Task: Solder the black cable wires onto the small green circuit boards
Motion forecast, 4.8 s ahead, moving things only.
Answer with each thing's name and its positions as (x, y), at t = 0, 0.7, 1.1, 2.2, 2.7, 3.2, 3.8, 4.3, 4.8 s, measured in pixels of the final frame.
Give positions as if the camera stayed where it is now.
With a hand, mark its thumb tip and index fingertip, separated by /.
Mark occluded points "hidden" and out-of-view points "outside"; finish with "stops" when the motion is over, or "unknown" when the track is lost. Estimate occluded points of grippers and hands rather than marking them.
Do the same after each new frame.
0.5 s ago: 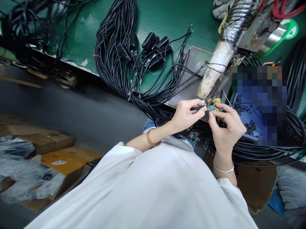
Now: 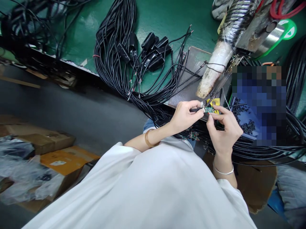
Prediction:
small green circuit board with black cable: (208, 109) (195, 137) (193, 137) hidden hidden hidden hidden hidden hidden
small green circuit board with black cable: hidden hidden hidden hidden hidden (207, 124) (202, 122) (221, 115) (220, 119)
black cable with stripped end: hidden hidden (166, 81) (202, 142) (190, 115) (194, 118) (193, 115) (196, 115) (178, 97)
left hand: (204, 111)/(201, 114) (184, 99)/(182, 98) (163, 75)/(163, 84) (201, 150)/(205, 147) (193, 117)/(194, 119) (203, 127)/(198, 125) (206, 121)/(198, 122) (203, 119)/(204, 115) (183, 95)/(188, 98)
right hand: (210, 117)/(210, 119) (200, 138)/(201, 140) (199, 136)/(199, 139) (244, 77)/(256, 86) unknown

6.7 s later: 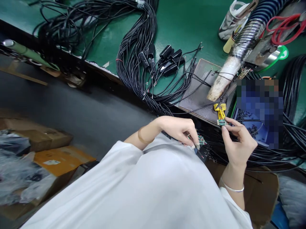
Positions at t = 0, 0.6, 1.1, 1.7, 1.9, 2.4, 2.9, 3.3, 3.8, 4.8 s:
small green circuit board with black cable: (221, 122) (219, 117) (216, 116) (219, 116) (216, 115) (217, 114) (216, 115) (215, 114) (218, 109) (220, 108)
black cable with stripped end: (192, 140) (202, 115) (203, 118) (201, 114) (202, 113) (203, 115) (202, 115) (202, 113) (205, 108) (206, 108)
left hand: (196, 149)/(201, 150) (211, 118)/(208, 122) (214, 123)/(205, 127) (211, 117)/(209, 120) (213, 116)/(209, 120) (212, 118)/(207, 121) (212, 118)/(209, 122) (211, 116)/(206, 121) (213, 111)/(207, 116) (214, 111)/(210, 115)
right hand: (222, 129)/(225, 129) (220, 123)/(222, 124) (215, 124)/(214, 120) (222, 122)/(223, 124) (218, 121)/(219, 122) (216, 121)/(216, 121) (219, 121)/(220, 123) (215, 121)/(216, 122) (216, 117)/(216, 117) (217, 115)/(216, 115)

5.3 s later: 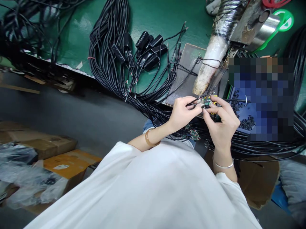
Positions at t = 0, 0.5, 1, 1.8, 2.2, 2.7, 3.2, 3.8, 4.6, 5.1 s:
small green circuit board with black cable: (207, 102) (205, 104) (204, 110) (208, 102) (208, 102) (207, 107) (208, 112) (206, 107) (208, 103) (208, 103)
black cable with stripped end: (192, 102) (191, 104) (191, 110) (193, 104) (193, 103) (192, 109) (190, 111) (190, 108) (192, 105) (193, 105)
left hand: (200, 106)/(199, 110) (199, 108)/(195, 112) (199, 113)/(196, 118) (201, 105)/(196, 113) (201, 105)/(198, 112) (202, 110)/(197, 118) (200, 111)/(198, 116) (202, 109)/(199, 113) (201, 103)/(200, 107) (201, 104)/(200, 108)
right hand: (206, 111)/(205, 112) (214, 112)/(212, 111) (205, 117)/(205, 116) (206, 110)/(207, 110) (206, 110)/(207, 111) (209, 114)/(210, 115) (210, 117)/(212, 118) (208, 113)/(209, 114) (206, 109)/(207, 110) (206, 111)/(208, 113)

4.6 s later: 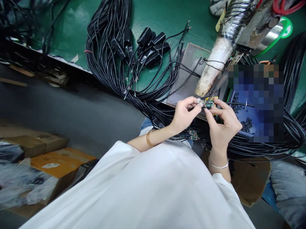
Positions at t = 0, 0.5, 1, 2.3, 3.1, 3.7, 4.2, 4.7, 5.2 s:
small green circuit board with black cable: (209, 105) (209, 105) (207, 107) (209, 105) (209, 105) (209, 106) (207, 108) (207, 107) (203, 121)
black cable with stripped end: (193, 106) (194, 106) (192, 109) (194, 106) (194, 107) (194, 108) (193, 109) (192, 108) (188, 121)
left hand: (202, 104)/(201, 108) (202, 105)/(201, 109) (201, 109)/(198, 113) (204, 106)/(203, 109) (203, 106)/(203, 109) (203, 106)/(203, 109) (201, 108)/(200, 111) (202, 108)/(200, 112) (200, 122)/(198, 123)
right hand: (207, 111)/(208, 112) (207, 112)/(209, 115) (229, 124)/(237, 118) (208, 114)/(210, 113) (208, 114)/(209, 113) (208, 113)/(209, 114) (207, 115)/(208, 117) (207, 116)/(209, 118) (207, 121)/(208, 120)

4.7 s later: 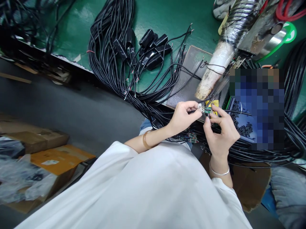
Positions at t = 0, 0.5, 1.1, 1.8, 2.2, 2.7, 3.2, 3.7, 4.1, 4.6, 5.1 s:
small green circuit board with black cable: (207, 111) (203, 125) (201, 132) (207, 127) (207, 124) (206, 123) (206, 122) (209, 120) (208, 113) stops
black cable with stripped end: (192, 111) (188, 124) (188, 132) (191, 126) hidden hidden hidden hidden hidden hidden hidden
black cable with stripped end: hidden hidden (118, 66) (187, 120) (190, 121) (191, 121) (191, 119) (193, 116) (194, 110) stops
left hand: (202, 111)/(199, 115) (200, 126)/(198, 127) (124, 62)/(123, 68) (195, 124)/(197, 125) (198, 124)/(199, 122) (201, 124)/(202, 124) (202, 122)/(200, 125) (202, 120)/(200, 122) (202, 112)/(198, 116) (206, 109)/(202, 113) (202, 111)/(199, 116)
right hand: (207, 119)/(208, 122) (206, 125)/(208, 124) (204, 132)/(206, 132) (212, 122)/(215, 125) (212, 118)/(214, 121) (211, 119)/(212, 121) (206, 124)/(205, 121) (211, 127)/(212, 126) (207, 120)/(209, 123) (208, 117)/(209, 119) (206, 119)/(208, 123)

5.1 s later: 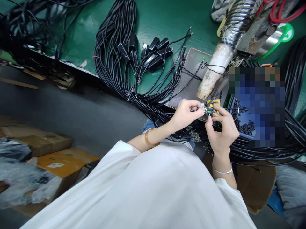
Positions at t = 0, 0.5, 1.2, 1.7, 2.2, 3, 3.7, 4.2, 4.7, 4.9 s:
small green circuit board with black cable: (209, 110) (210, 110) (210, 109) (211, 111) (211, 109) (210, 120) (206, 124) (201, 120) (200, 115) (200, 117)
black cable with stripped end: (196, 108) (196, 108) (196, 107) (195, 109) (196, 108) (192, 116) (193, 121) (191, 121) (191, 118) (192, 119)
left hand: (204, 110)/(201, 115) (205, 110)/(201, 115) (205, 109)/(202, 113) (204, 111)/(199, 116) (204, 110)/(201, 116) (204, 120)/(204, 117) (205, 127)/(199, 129) (203, 123)/(198, 124) (205, 119)/(197, 124) (205, 121)/(196, 123)
right hand: (208, 118)/(210, 121) (209, 116)/(211, 117) (208, 116)/(211, 119) (210, 117)/(211, 119) (209, 114)/(210, 116) (212, 126)/(213, 126) (213, 129)/(214, 125) (250, 118)/(249, 118) (246, 117)/(246, 116) (248, 122)/(252, 122)

